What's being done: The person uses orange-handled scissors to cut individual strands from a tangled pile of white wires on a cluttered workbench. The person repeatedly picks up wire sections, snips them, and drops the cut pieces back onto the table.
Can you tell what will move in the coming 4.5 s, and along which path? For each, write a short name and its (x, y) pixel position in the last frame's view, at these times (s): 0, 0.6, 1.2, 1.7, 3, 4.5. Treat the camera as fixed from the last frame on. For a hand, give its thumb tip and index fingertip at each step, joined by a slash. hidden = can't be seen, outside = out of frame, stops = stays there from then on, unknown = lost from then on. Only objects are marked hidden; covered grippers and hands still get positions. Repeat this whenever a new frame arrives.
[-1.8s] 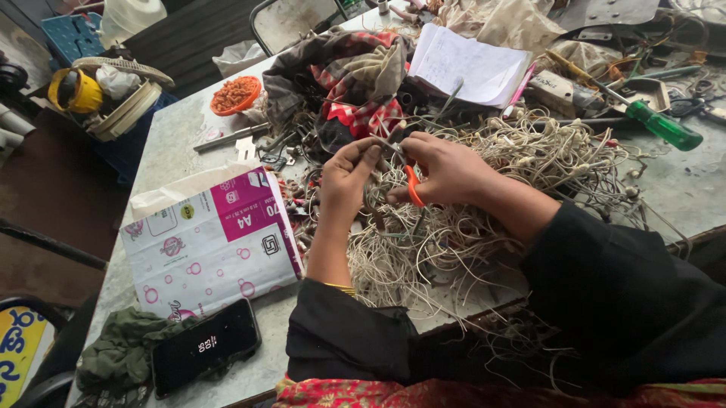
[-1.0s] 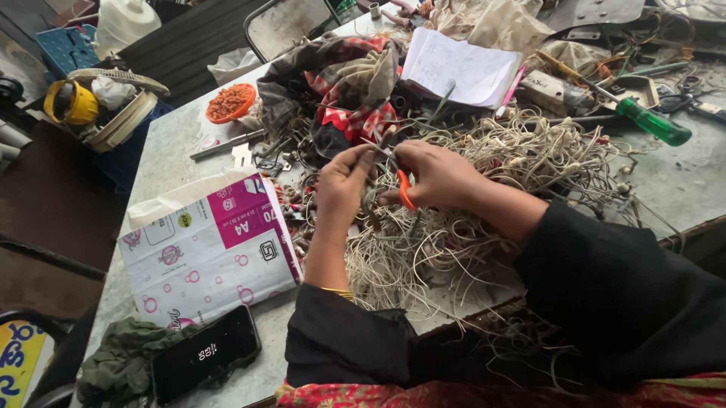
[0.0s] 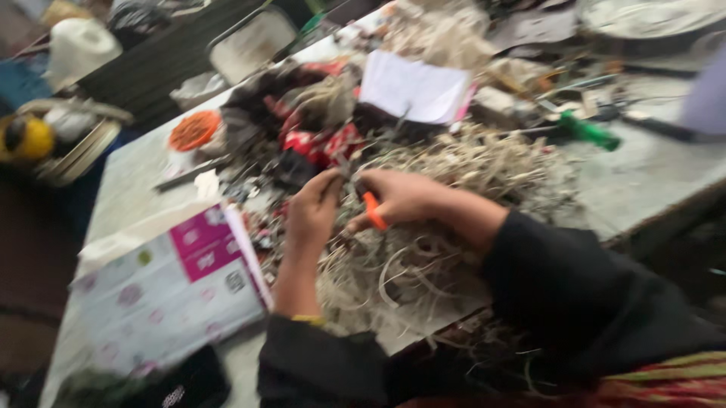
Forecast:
orange-handled scissors: (364, 196) (362, 194) (355, 194) (376, 154) (362, 172) (379, 150)
grey wire strand: (344, 171) (341, 177) (328, 177) (352, 147) (322, 187) (335, 173)
left hand: (339, 180)/(340, 171) (334, 182)/(337, 176) (319, 178)/(317, 167) (308, 177)/(285, 160) (297, 176)/(298, 172) (320, 177)/(320, 173)
right hand: (356, 230)/(372, 196) (357, 220)/(372, 199) (352, 228)/(348, 204) (353, 172)/(366, 162) (349, 197)/(358, 177) (358, 167)/(369, 157)

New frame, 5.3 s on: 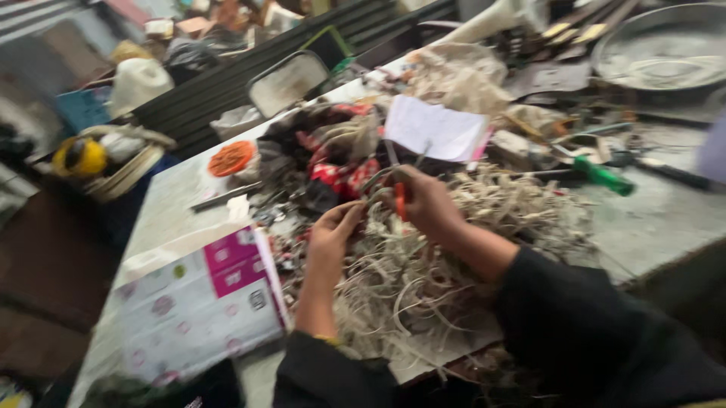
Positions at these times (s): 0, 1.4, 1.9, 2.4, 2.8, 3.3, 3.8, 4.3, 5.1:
orange-handled scissors: (398, 185) (378, 219) (377, 217) (376, 217) (379, 215) (379, 212) (421, 163) (430, 160) (423, 165)
grey wire strand: (375, 184) (366, 186) (360, 178) (360, 186) (365, 194) (368, 193) hidden hidden hidden
left hand: (355, 210)/(364, 204) (348, 202)/(349, 190) (343, 201)/(344, 191) (344, 199)/(341, 190) (356, 203)/(354, 195) (357, 205)/(356, 196) (360, 211)/(354, 197) (354, 214)/(356, 207) (316, 212)/(284, 186)
right hand: (383, 198)/(388, 181) (365, 249)/(366, 231) (366, 248)/(379, 229) (364, 252)/(384, 219) (364, 249)/(379, 205) (378, 244)/(393, 221) (399, 167)/(400, 166) (409, 162)/(407, 158) (402, 169)/(400, 164)

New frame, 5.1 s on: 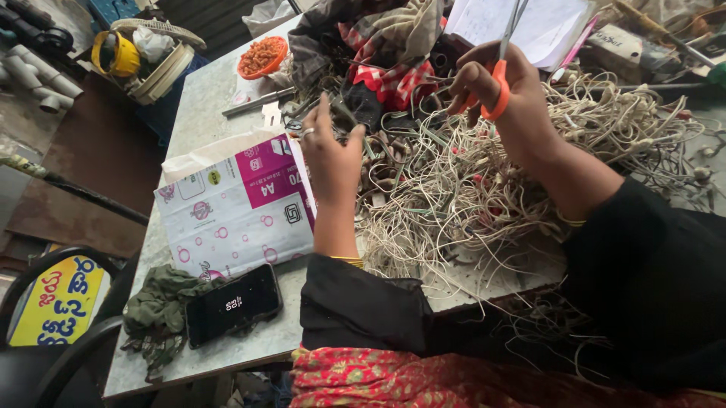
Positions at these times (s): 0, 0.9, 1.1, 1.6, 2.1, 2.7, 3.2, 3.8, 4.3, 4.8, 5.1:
orange-handled scissors: (500, 65) (547, 34) (546, 38) (499, 60) (463, 109) (434, 128) (418, 154) (428, 136) (423, 144) (431, 136) (440, 161)
white wire strand: hidden hidden (461, 164) (457, 146) (416, 97) (408, 101) (375, 98) (407, 109) (396, 105) (411, 110) (410, 116)
left hand: (359, 125)/(323, 92) (423, 136)/(425, 125) (474, 159)/(477, 141) (482, 150)/(473, 136) (398, 102)/(393, 103) (398, 111)/(398, 88) (347, 106)/(351, 96) (390, 114)/(398, 101) (373, 110)/(384, 96) (402, 123)/(403, 101) (398, 120)/(403, 102)
right hand: (471, 70)/(468, 63) (555, 15)/(516, 31) (535, 24)/(504, 36) (468, 69)/(459, 60) (429, 148)/(432, 103) (411, 166)/(415, 118) (407, 191)/(417, 145) (409, 178)/(427, 116) (404, 185)/(428, 137) (412, 172)/(438, 135) (405, 182)/(415, 142)

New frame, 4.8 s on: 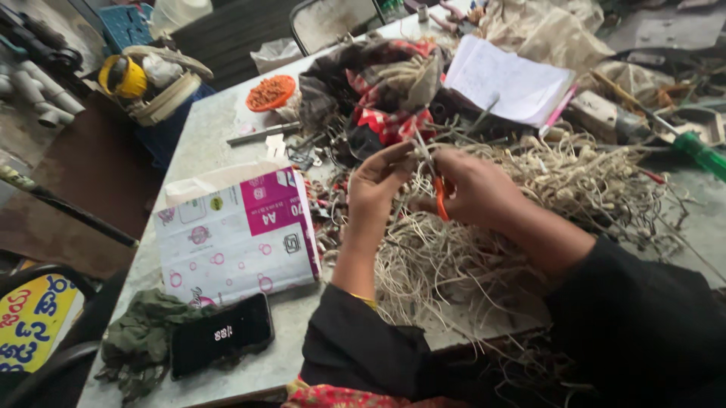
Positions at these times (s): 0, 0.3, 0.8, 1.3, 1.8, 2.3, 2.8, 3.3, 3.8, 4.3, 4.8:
orange-handled scissors: (434, 177) (446, 201) (486, 157) (457, 146) (440, 175) (439, 171) (439, 166) (439, 172) (438, 168) (454, 158) (460, 181)
white wire strand: (417, 153) (415, 158) (377, 145) (392, 140) (417, 151) (422, 149) (418, 146) (420, 150) (416, 147) (427, 161) (390, 137)
left hand: (409, 164)/(410, 144) (405, 161)/(409, 144) (368, 146)/(361, 131) (381, 145)/(376, 127) (412, 158)/(409, 137) (417, 158)/(416, 139) (412, 156)/(408, 140) (413, 159)/(412, 145) (408, 156)/(411, 144) (412, 157)/(418, 149) (358, 147)/(360, 141)
right hand: (415, 209)/(441, 176) (412, 218)/(424, 183) (435, 174)/(457, 138) (423, 180)/(442, 138) (420, 214)/(439, 167) (422, 207)/(439, 158) (429, 200)/(450, 175) (422, 212)/(438, 167) (429, 200)/(454, 182) (428, 183)/(448, 149) (420, 211)/(428, 159)

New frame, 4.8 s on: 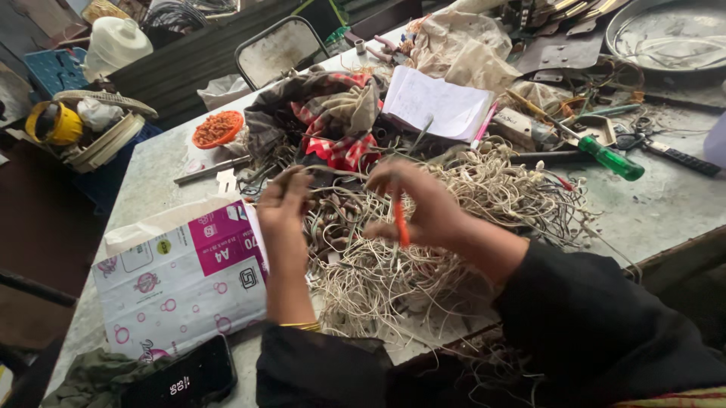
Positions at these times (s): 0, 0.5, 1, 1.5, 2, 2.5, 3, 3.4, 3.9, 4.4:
orange-handled scissors: (398, 206) (370, 221) (390, 200) (373, 223) (378, 210) (379, 208) (380, 207) (381, 208) (395, 192) hidden
white wire strand: (330, 170) (349, 189) (344, 177) (346, 170) (366, 180) (367, 179) (369, 179) (368, 179) hidden hidden
left hand: (301, 182)/(303, 176) (340, 189)/(341, 182) (326, 184)/(323, 177) (329, 180)/(327, 170) (354, 189)/(354, 179) (354, 186)/(356, 178) (356, 188)/(357, 178) (356, 186)/(355, 177) (336, 190)/(314, 165) (177, 396)/(144, 351)
right hand: (365, 238)/(367, 188) (359, 262)/(358, 220) (362, 227)/(369, 180) (362, 260)/(363, 239) (363, 237)/(363, 225) (369, 226)/(361, 224) (365, 229)/(364, 219) (365, 240)/(377, 228) (377, 212)/(383, 206) unknown

